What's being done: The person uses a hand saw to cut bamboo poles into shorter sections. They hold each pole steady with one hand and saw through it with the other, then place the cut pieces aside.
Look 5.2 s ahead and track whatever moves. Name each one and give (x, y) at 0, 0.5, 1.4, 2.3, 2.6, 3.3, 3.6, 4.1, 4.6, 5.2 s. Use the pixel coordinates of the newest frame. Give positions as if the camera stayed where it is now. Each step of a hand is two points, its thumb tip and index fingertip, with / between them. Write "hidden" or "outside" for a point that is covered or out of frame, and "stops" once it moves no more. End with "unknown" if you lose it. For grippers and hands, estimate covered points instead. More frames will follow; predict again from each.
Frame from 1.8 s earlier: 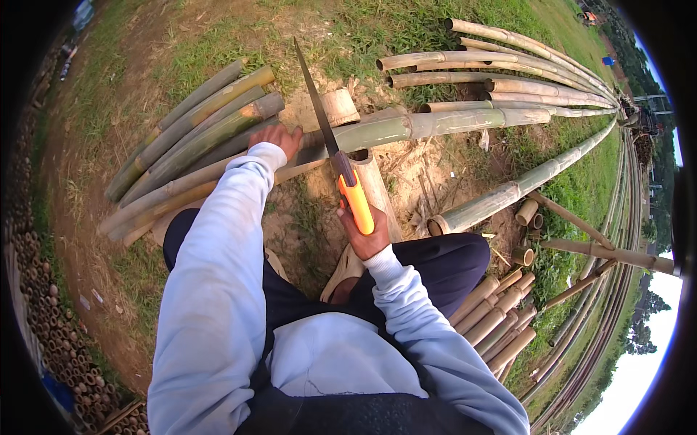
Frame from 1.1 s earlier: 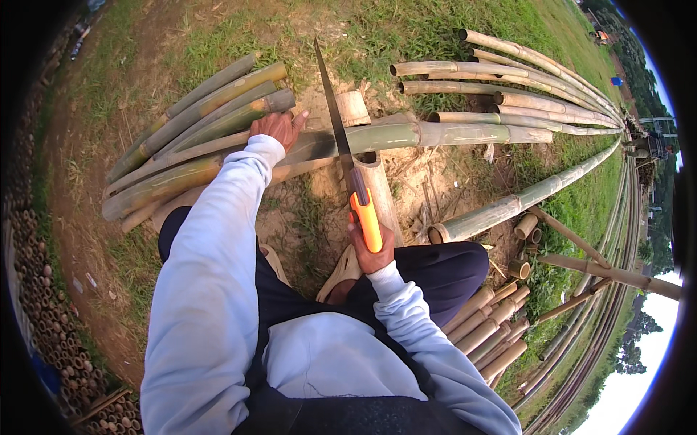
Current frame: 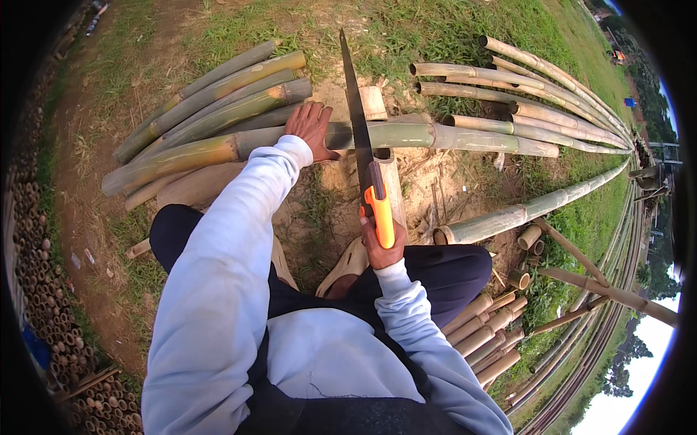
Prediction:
hand saw with orange handle: (365, 154) (360, 154) (358, 155) (357, 150) (360, 143) (369, 206) (358, 151) (356, 144) (357, 148) (359, 178)
left hand: (338, 148)/(328, 110) (330, 155)/(318, 131) (329, 153)/(319, 132) (330, 155)/(317, 133) (334, 129)/(323, 130) (329, 129)/(320, 135) (326, 130)/(318, 134) (327, 127)/(318, 131) (327, 124)/(319, 131) (320, 127)/(313, 134)
right hand: (362, 221)/(364, 211) (360, 220)/(364, 217) (356, 219)/(361, 226) (358, 213)/(359, 212) (360, 211)/(361, 205) (365, 271)/(372, 257) (360, 223)/(362, 221) (357, 220)/(360, 216) (352, 211)/(357, 214) (361, 249)/(366, 255)

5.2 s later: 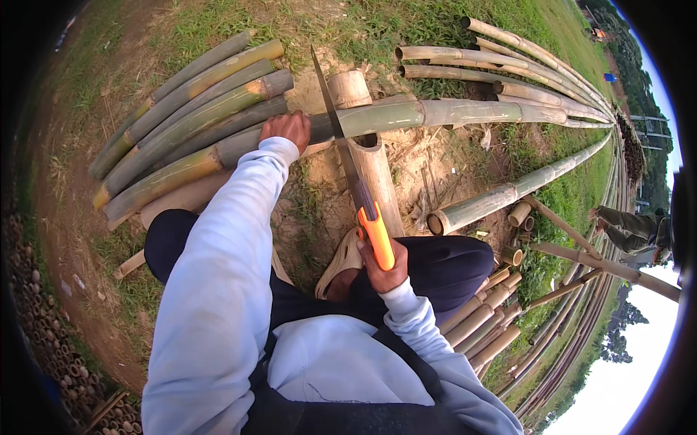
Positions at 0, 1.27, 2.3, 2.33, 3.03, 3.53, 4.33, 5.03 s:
hand saw with orange handle: (351, 172) (365, 222) (367, 220) (362, 203) (347, 141) (346, 142) (369, 230) (350, 159)
right hand: (359, 246)/(365, 251) (376, 294)/(380, 281) (380, 300)/(383, 285) (373, 280)/(377, 267) (354, 215)/(357, 215) (351, 214)/(354, 213) (380, 302)/(382, 289) (358, 231)/(362, 232)

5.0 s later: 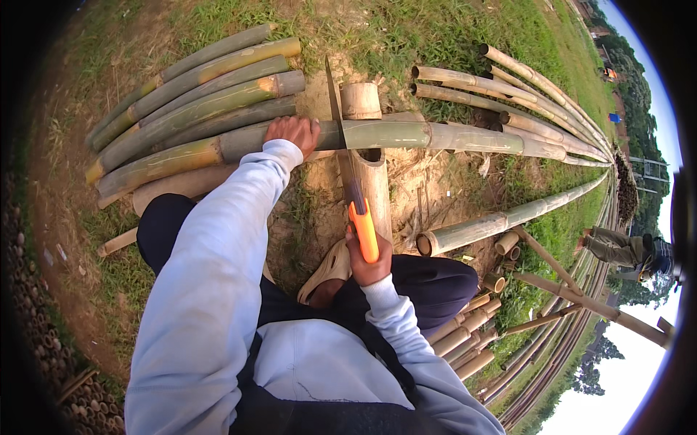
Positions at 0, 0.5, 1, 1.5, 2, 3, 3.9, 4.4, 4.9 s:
hand saw with orange handle: (350, 170) (350, 187) (350, 196) (353, 204) (356, 217) (360, 231) (357, 209) (358, 186) (426, 171)
left hand: (314, 122)/(300, 133) (314, 122)/(300, 133) (313, 121)/(299, 133) (314, 122)/(300, 134) (314, 124)/(300, 134) (312, 123)/(300, 132) (315, 119)/(303, 130) (296, 113)/(285, 125) (327, 100)/(325, 85)
right hand: (348, 243)/(352, 244) (352, 257)/(355, 254) (350, 264)/(354, 259) (355, 274)/(359, 265) (358, 286)/(361, 278) (362, 298)/(366, 288) (356, 276)/(358, 269) (356, 266)/(362, 265) (409, 260)/(407, 258)

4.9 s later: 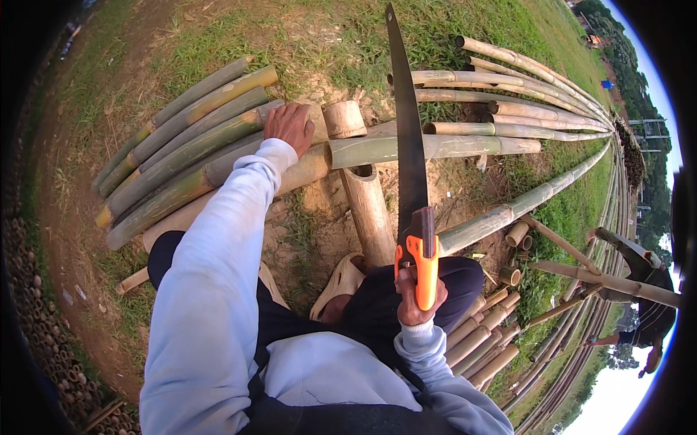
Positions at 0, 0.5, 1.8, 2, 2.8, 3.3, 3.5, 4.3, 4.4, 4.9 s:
hand saw with orange handle: (413, 179) (509, 215) (451, 181) (461, 183) (399, 179) (390, 178) (383, 178) (389, 176) (392, 176) (398, 177)
long green and tan bamboo pole: (436, 147) (434, 145) (305, 163) (304, 164) (284, 164) stops
thin tan bamboo measuring stick: (137, 278) (137, 278) (137, 278) (137, 278) (137, 278) (159, 292) (161, 299) (129, 262) (131, 257) (134, 257)
left hand: (311, 123)/(307, 109) (380, 157)/(376, 133) (182, 220)/(180, 202) (168, 219)/(159, 193) (220, 265)/(216, 251) (222, 247)/(214, 234) (220, 244)/(213, 231) (191, 201)/(189, 176) (199, 198)/(193, 171) (214, 196)/(202, 168)
right hand: (406, 270)/(405, 269) (466, 298)/(463, 296) (433, 295)/(431, 289) (436, 297)/(434, 290) (407, 293)/(405, 288) (407, 294)/(404, 295) (404, 294)/(400, 288) (410, 285)/(405, 290) (411, 283)/(406, 288) (414, 278)/(410, 287)

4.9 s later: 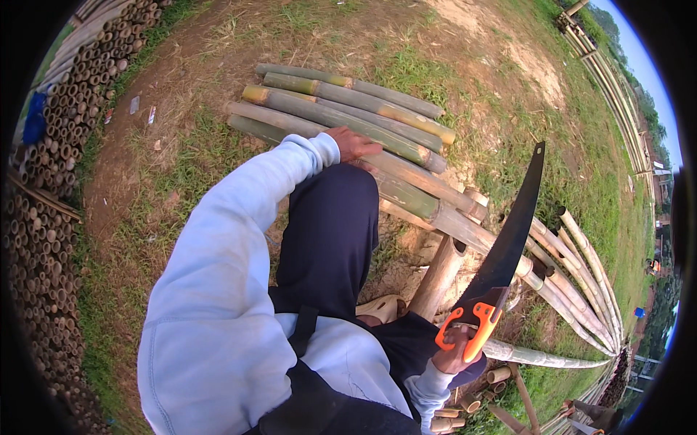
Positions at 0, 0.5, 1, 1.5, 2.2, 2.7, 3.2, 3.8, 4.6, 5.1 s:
hand saw with orange handle: (502, 261) (500, 258) (466, 262) (452, 250) (449, 255) (433, 283) (433, 278) (432, 284) (461, 221) (458, 224)
thin tan bamboo measuring stick: (359, 152) (369, 163) (408, 177) (397, 180) (406, 181) (414, 180) (413, 178) (419, 180) (415, 177) (412, 174)
left hand: (370, 175)/(376, 150) (364, 186)/(368, 166) (358, 176)/(361, 158) (357, 182)/(361, 162) (403, 217)/(416, 186) (401, 213)/(405, 186) (399, 212)/(415, 177) (400, 214)/(415, 178) stops
right hand: (465, 328)/(457, 333) (463, 329)/(458, 329) (439, 317)/(439, 314) (423, 303)/(425, 299) (425, 299)/(422, 299) (404, 337)/(414, 326) (405, 328)/(409, 322) (406, 337)/(411, 330) (434, 262)/(433, 266) (431, 265)/(430, 268)

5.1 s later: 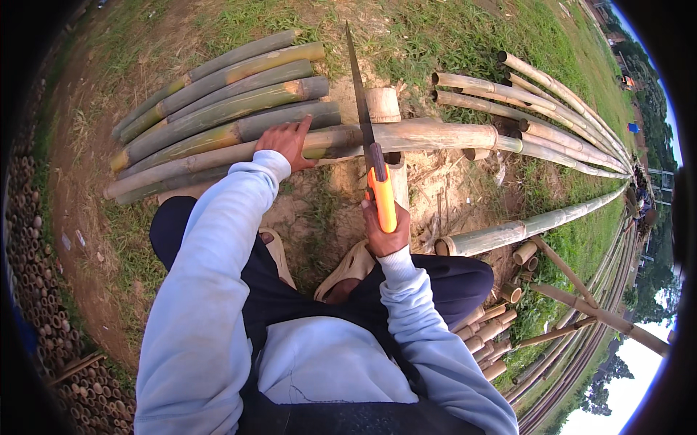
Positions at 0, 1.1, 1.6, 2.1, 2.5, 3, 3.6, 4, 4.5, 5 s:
left hand: (313, 162)/(306, 116) (311, 160)/(310, 113) (313, 162)/(309, 113) (314, 163)/(311, 114) (315, 161)/(310, 113) (314, 162)/(307, 128) (315, 165)/(307, 131) (314, 161)/(308, 127) (316, 164)/(311, 115) (318, 164)/(311, 115)

